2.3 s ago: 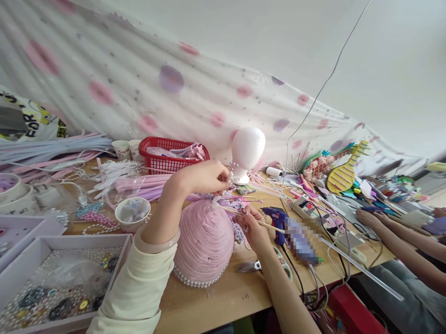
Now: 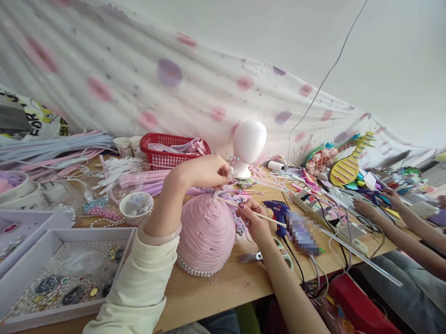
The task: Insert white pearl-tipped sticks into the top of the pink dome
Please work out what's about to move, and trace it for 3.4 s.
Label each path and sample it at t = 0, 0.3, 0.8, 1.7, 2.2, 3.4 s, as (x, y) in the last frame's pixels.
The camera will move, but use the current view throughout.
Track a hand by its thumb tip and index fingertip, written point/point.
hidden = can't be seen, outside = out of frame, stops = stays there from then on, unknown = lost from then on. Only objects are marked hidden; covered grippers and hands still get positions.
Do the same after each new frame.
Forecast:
lilac ornament with pearl sprays: (231, 173) (230, 172) (225, 182) (223, 186) (222, 186) (214, 183)
left hand: (225, 182)/(221, 188) (224, 180)/(220, 189) (222, 180)/(216, 186) (223, 185)/(221, 189) (223, 185)/(222, 187) (204, 192)/(211, 201)
right hand: (240, 204)/(247, 216) (241, 203)/(251, 217) (249, 200)/(255, 214) (246, 201)/(247, 213) (244, 203)/(246, 217) (265, 205)/(269, 221)

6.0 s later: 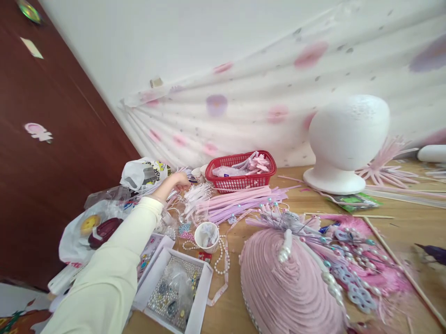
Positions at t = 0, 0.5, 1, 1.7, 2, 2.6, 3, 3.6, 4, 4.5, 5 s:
white pearl-tipped sticks: hidden (187, 184) (173, 169) hidden outside outside outside outside outside outside outside
left hand: (194, 192)/(189, 190) (190, 186)/(185, 184) (172, 165)/(174, 169) unknown

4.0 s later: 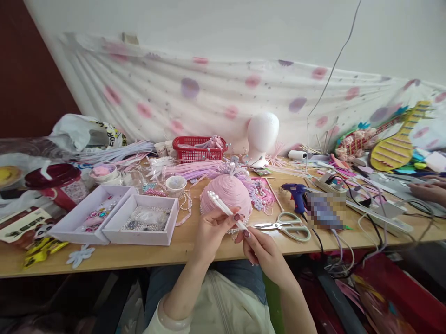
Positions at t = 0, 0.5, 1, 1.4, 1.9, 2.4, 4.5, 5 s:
white pearl-tipped sticks: (226, 211) (221, 212) (214, 213) (210, 210) (211, 213) (209, 208) (225, 208) (224, 208)
left hand: (239, 215)/(239, 209) (217, 200)/(220, 198) (221, 209)/(220, 205) (221, 217)/(217, 207) (221, 219)/(217, 208) (221, 212)/(212, 200) unknown
right hand: (245, 232)/(236, 245) (239, 228)/(235, 249) (227, 235)/(231, 256) (229, 230)/(226, 231) (230, 227)/(229, 228) (229, 227)/(227, 234) (237, 221)/(229, 219) (237, 221)/(229, 220)

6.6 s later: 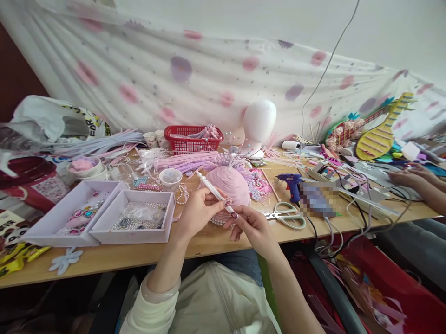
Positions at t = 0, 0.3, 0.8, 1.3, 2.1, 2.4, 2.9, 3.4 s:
white pearl-tipped sticks: (215, 192) (217, 191) (213, 198) (216, 191) (216, 184) (221, 175) (213, 183) (216, 144)
left hand: (231, 201)/(225, 197) (233, 204)/(226, 197) (233, 202)/(229, 196) (237, 194)/(233, 185) (236, 188)/(231, 178) (236, 189)/(232, 182) (235, 188)/(234, 185) (225, 158)/(227, 155)
right hand: (234, 214)/(227, 213) (236, 211)/(233, 215) (238, 204)/(236, 212) (245, 200)/(241, 207) (241, 195)/(240, 211) (240, 196)/(235, 207) (238, 193)/(237, 206) (250, 169)/(246, 179)

